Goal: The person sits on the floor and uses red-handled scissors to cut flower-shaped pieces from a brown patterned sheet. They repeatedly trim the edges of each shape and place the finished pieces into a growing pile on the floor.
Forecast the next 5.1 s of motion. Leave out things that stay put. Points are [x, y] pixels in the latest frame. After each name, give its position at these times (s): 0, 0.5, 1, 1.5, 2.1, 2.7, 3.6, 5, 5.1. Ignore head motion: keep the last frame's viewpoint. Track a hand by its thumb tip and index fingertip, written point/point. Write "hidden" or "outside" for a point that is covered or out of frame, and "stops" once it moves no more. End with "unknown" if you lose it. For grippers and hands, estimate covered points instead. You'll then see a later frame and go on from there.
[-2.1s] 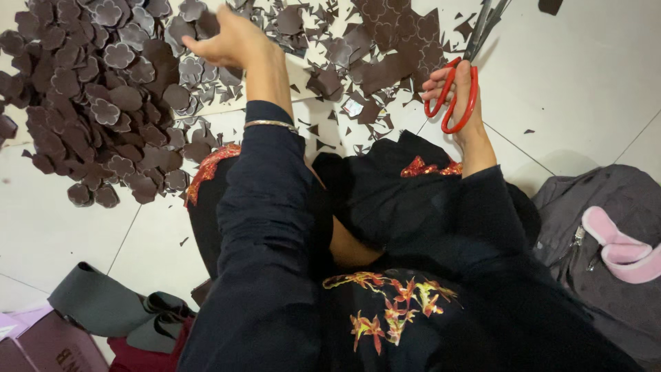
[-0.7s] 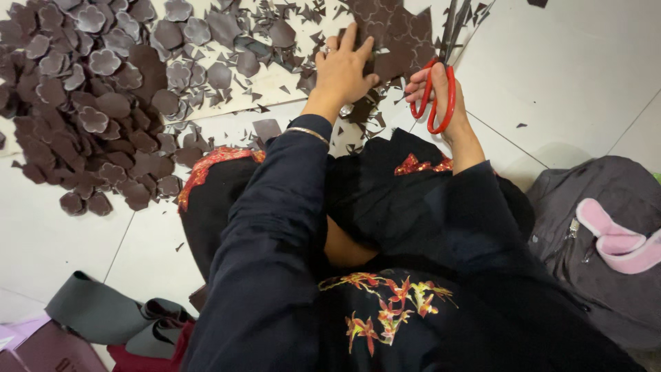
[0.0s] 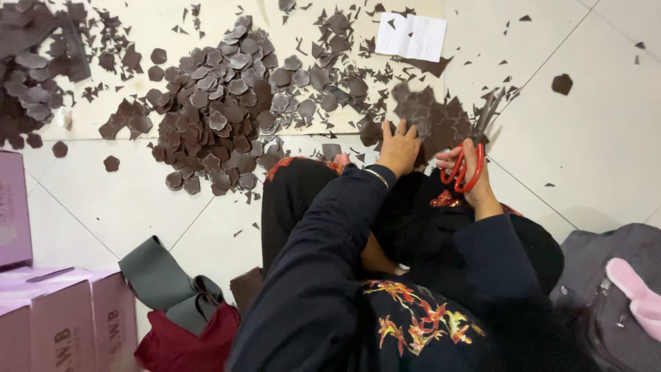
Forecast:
red-handled scissors: [475, 143] [476, 182] [477, 198] [469, 191] [469, 195] [473, 189] [426, 207] [404, 227] [404, 227]
large brown patterned sheet: [434, 120] [419, 150] [416, 153] [422, 131] [412, 158] [404, 157] [378, 150] [398, 178] [398, 178]
left hand: [415, 149]/[419, 136] [405, 185]/[408, 174] [405, 176]/[408, 170] [427, 190]/[442, 165] [358, 185]/[378, 211] [371, 176]/[383, 164] [380, 170]/[379, 153] [394, 192]/[389, 174] [394, 193]/[389, 175]
right hand: [470, 132]/[451, 148] [466, 172]/[451, 180] [461, 186]/[447, 191] [474, 187]/[442, 191] [418, 198]/[428, 193] [425, 192]/[434, 183] [412, 221]/[407, 216] [395, 246]/[394, 239] [396, 251]/[396, 243]

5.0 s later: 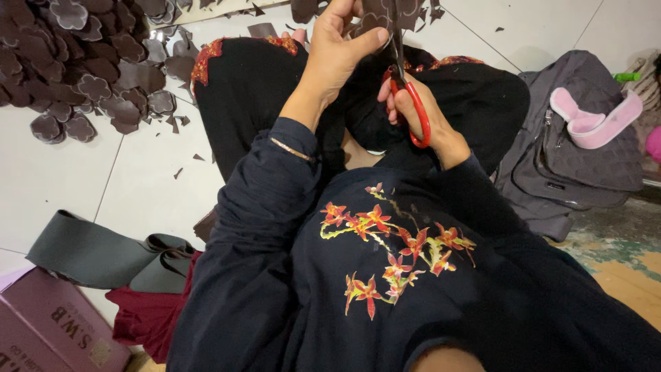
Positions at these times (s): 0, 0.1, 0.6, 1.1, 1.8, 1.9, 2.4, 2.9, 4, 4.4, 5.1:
large brown patterned sheet: [388, 12] [389, 12] [394, 12] [398, 8] [405, 8] [405, 6] [416, 24] [417, 25] outside stops
brown flower-shaped cutout: hidden hidden hidden hidden [365, 37] [366, 37] [371, 55] stops
left hand: [384, 34]/[375, 11] [384, 35]/[376, 13] [386, 37]/[378, 10] [387, 40]/outside [374, 41]/[385, 5] [375, 44]/[391, 13] [381, 61]/[401, 28] [381, 63]/[397, 33] [381, 61]/outside [383, 67]/[408, 4] [381, 68]/[410, 2]
right hand: [401, 93]/[385, 97] [405, 97]/[388, 101] [412, 96]/[399, 103] [412, 94]/[401, 102] [418, 101]/[417, 106] [414, 99]/[410, 107] [426, 103]/[394, 111] [428, 106]/[409, 118] [420, 105]/[389, 108] [426, 109]/[388, 113] [431, 105]/[405, 119]

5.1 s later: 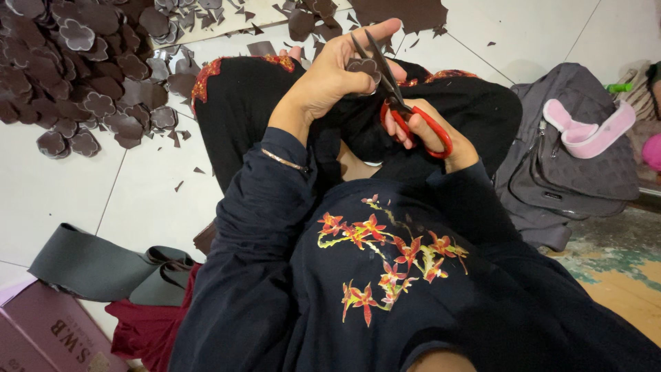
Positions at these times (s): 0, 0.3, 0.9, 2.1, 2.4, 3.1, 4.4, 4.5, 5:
red-handled scissors: [397, 101] [398, 100] [404, 88] [398, 72] [397, 73] [394, 78] [388, 75] stops
brown flower-shaped cutout: [362, 74] [362, 74] [365, 67] [363, 45] [366, 42] [367, 45] [364, 31] stops
left hand: [372, 84]/[397, 23] [370, 85]/[396, 24] [376, 78]/[390, 11] [365, 40]/[363, 30] [370, 39]/[363, 28] [372, 43]/[369, 29] stops
right hand: [419, 119]/[396, 133] [422, 119]/[401, 133] [423, 109]/[393, 116] [390, 87]/[377, 92] [390, 89]/[376, 93] [398, 91]/[380, 108] [383, 88]/[369, 95] [384, 91]/[366, 94] [391, 88]/[370, 103]

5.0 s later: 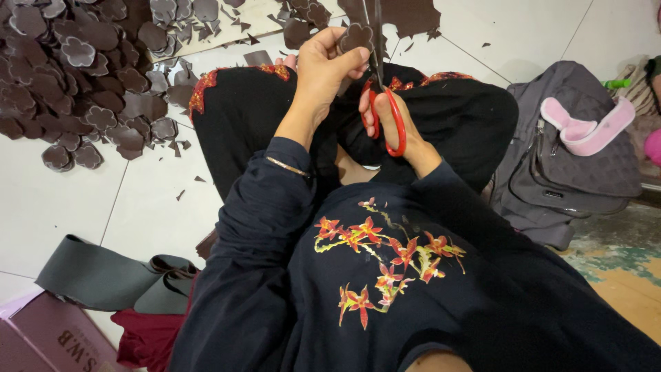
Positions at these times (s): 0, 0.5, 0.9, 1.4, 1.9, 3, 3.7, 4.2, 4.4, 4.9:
red-handled scissors: [379, 83] [388, 75] [415, 65] [395, 74] [390, 79] [385, 82] [386, 83] [397, 86] [406, 93] [412, 98]
brown flower-shaped cutout: [356, 42] [358, 44] [380, 65] [370, 48] [368, 51] [364, 53] [362, 51] [363, 58] [365, 66] [365, 72]
left hand: [363, 49]/[360, 40] [362, 52]/[352, 36] [376, 66]/[373, 65] [368, 54]/[366, 47] [368, 52]/[366, 48] [368, 46]/[365, 48] [366, 44]/[363, 46] [368, 52]/[363, 55] [372, 61]/[366, 64] [371, 68]/[366, 71]
right hand: [383, 95]/[364, 109] [388, 84]/[371, 106] [390, 79]/[389, 83] [389, 87]/[371, 87] [397, 97]/[368, 102] [397, 95]/[360, 104] [401, 99]/[372, 113] [414, 102]/[396, 122] [427, 106]/[408, 124] [426, 115]/[421, 127]

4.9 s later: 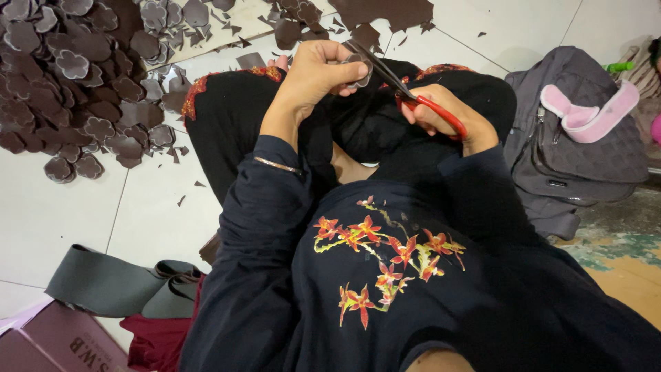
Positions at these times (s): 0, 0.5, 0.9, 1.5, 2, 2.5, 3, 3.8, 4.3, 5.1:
red-handled scissors: [406, 95] [409, 97] [409, 96] [447, 54] [443, 53] [444, 53] [442, 57] [369, 45] [364, 36] outside
brown flower-shaped cutout: [357, 71] [357, 76] [356, 75] [323, 17] [238, 12] hidden hidden hidden hidden hidden
small brown patterned sheet: hidden hidden hidden hidden hidden hidden hidden hidden [322, 16] outside
left hand: [363, 67]/[358, 70] [364, 73]/[358, 74] [362, 73]/[360, 72] [297, 9]/[314, 11] outside [305, 352]/[386, 308] outside [318, 47]/[319, 41] [311, 24]/[310, 6] [357, 8]/outside
right hand: [421, 113]/[418, 123] [412, 117]/[421, 122] [412, 110]/[424, 124] [476, 46]/[433, 75] [456, 46]/[427, 73] [446, 56]/[428, 78] [440, 58]/[425, 78] [357, 64]/[379, 42] [361, 49]/[375, 40] [380, 14]/[391, 7]

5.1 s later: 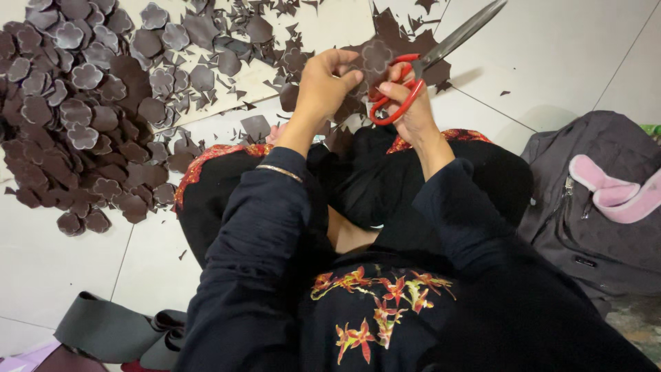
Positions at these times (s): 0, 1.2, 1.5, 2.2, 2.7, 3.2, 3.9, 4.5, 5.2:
red-handled scissors: [417, 68] [416, 66] [380, 82] [372, 92] [376, 90] [377, 88] [382, 89] [375, 87] [375, 86]
small brown patterned sheet: [370, 64] [356, 66] [349, 37] [362, 43] [360, 44] [358, 44] [351, 47] [354, 55] [354, 59]
left hand: [360, 78]/[356, 59] [350, 63]/[352, 59] [333, 35]/[328, 26] [351, 50]/[339, 29] [353, 47]/[347, 34] [354, 46]/[345, 37] [351, 46]/[347, 45] [354, 53]/[349, 56] [358, 55]/[353, 59]
right hand: [384, 88]/[396, 80] [385, 81]/[392, 72] [362, 98]/[357, 93] [361, 107]/[355, 108] [372, 96]/[370, 114] [372, 94]/[375, 115] [374, 93]/[379, 118] [373, 96]/[356, 103] [380, 94]/[365, 114]

